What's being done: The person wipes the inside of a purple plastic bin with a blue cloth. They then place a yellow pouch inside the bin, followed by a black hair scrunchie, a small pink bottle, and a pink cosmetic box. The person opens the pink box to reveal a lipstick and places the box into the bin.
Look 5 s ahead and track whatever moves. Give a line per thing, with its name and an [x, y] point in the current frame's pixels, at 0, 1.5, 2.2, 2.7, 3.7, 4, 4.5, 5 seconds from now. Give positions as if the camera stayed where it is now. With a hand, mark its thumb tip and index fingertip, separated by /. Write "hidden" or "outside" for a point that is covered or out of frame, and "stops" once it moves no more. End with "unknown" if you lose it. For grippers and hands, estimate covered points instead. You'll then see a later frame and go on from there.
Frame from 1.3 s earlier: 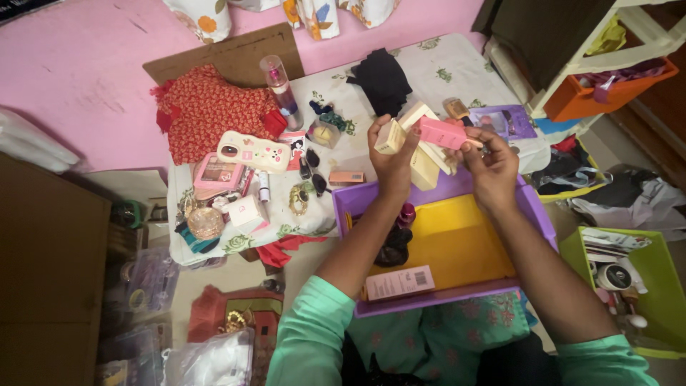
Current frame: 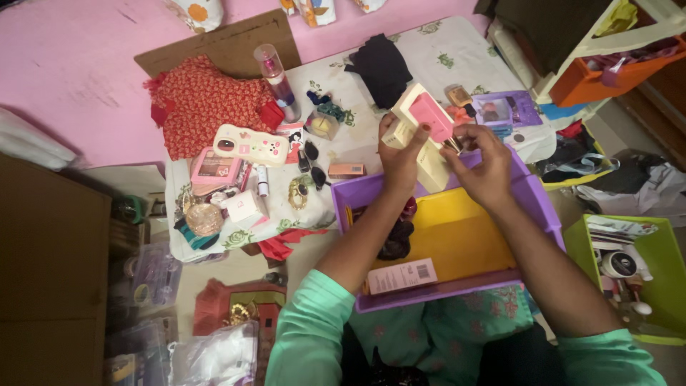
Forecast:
pink cosmetic bottle with gold cap: [434, 121] [462, 167] [441, 172] [422, 178] [483, 149] [445, 168] [447, 175] [451, 171]
cream inner box tray: [429, 120] [436, 173] [417, 119] [426, 112] [415, 146] [405, 165] [408, 171] [422, 172]
cream outer box sleeve: [419, 160] [416, 159] [398, 141] [411, 124] [396, 150] [396, 162] [394, 168] [402, 172]
left hand: [426, 127]/[406, 113] [430, 161]/[442, 132] [407, 123]/[387, 108] [424, 129]/[405, 99] [404, 132]/[407, 108] [406, 145]/[418, 122] [405, 155]/[423, 137] [414, 158]/[425, 138]
right hand: [444, 151]/[457, 133] [462, 136]/[449, 139] [431, 173]/[431, 153] [417, 182]/[415, 169] [484, 135]/[481, 121] [449, 156]/[440, 146] [451, 163]/[435, 136] [467, 149]/[437, 137]

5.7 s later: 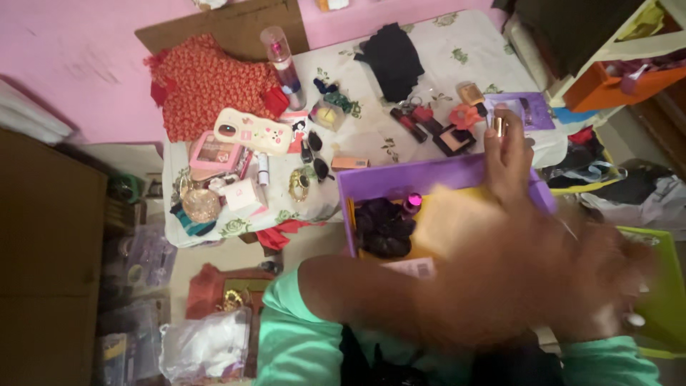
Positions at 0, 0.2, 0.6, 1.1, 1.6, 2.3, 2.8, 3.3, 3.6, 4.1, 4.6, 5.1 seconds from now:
pink cosmetic bottle with gold cap: [498, 139] [495, 138] [488, 137] [508, 131] [486, 138] [500, 131] [484, 142] [470, 133] [454, 134] [458, 122] [463, 126] [460, 111]
cream inner box tray: [493, 220] [488, 211] [475, 191] [464, 173] [548, 295] [472, 138] [443, 145] [444, 149] [447, 138] [451, 119] [452, 123] [461, 114]
cream outer box sleeve: [456, 227] [484, 282] [470, 292] [448, 182] [493, 303] [438, 150] [417, 154] [417, 157] [419, 156] [424, 147] [425, 150] [444, 156]
left hand: [592, 304]/[624, 253] [624, 350]/[675, 298] [631, 367]/outside [497, 174]/[515, 138] [586, 240]/[625, 204] [473, 128]/[458, 97] [445, 126]/[429, 113] [437, 129]/[439, 126] [435, 124]/[433, 118] [430, 114]/[416, 98] [433, 116]/[418, 103] [458, 125]/[441, 109]
right hand: [493, 131]/[502, 114] [484, 130]/[493, 112] [488, 135]/[491, 114] [499, 127]/[512, 108] [484, 140]/[490, 113] [477, 138]/[487, 120] [491, 128]/[514, 107] [474, 134]/[504, 125] [451, 152]/[470, 144] [460, 144]/[480, 135] [474, 145]/[485, 120] [462, 152]/[479, 123]

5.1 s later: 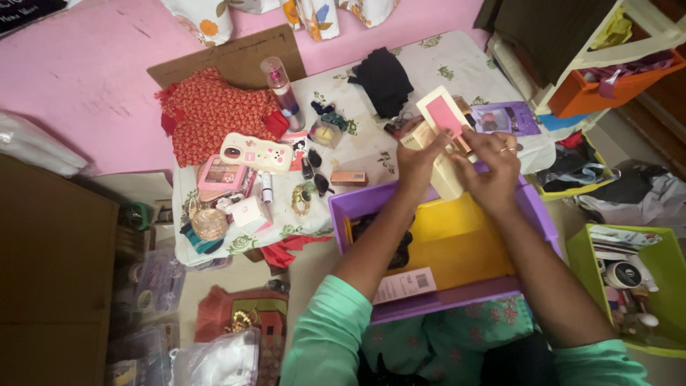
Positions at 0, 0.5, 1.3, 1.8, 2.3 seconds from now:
pink cosmetic bottle with gold cap: [446, 120] [440, 118] [434, 117] [434, 116] [424, 114]
cream inner box tray: [447, 122] [440, 122] [436, 120] [433, 120] [425, 115]
left hand: [445, 133]/[428, 119] [437, 127]/[410, 116] [450, 132]/[435, 120] [446, 133]/[419, 117] [437, 128]/[409, 115]
right hand: [451, 157]/[463, 129] [442, 170]/[458, 126] [455, 153]/[460, 140] [453, 152]/[467, 136] [460, 152]/[471, 142]

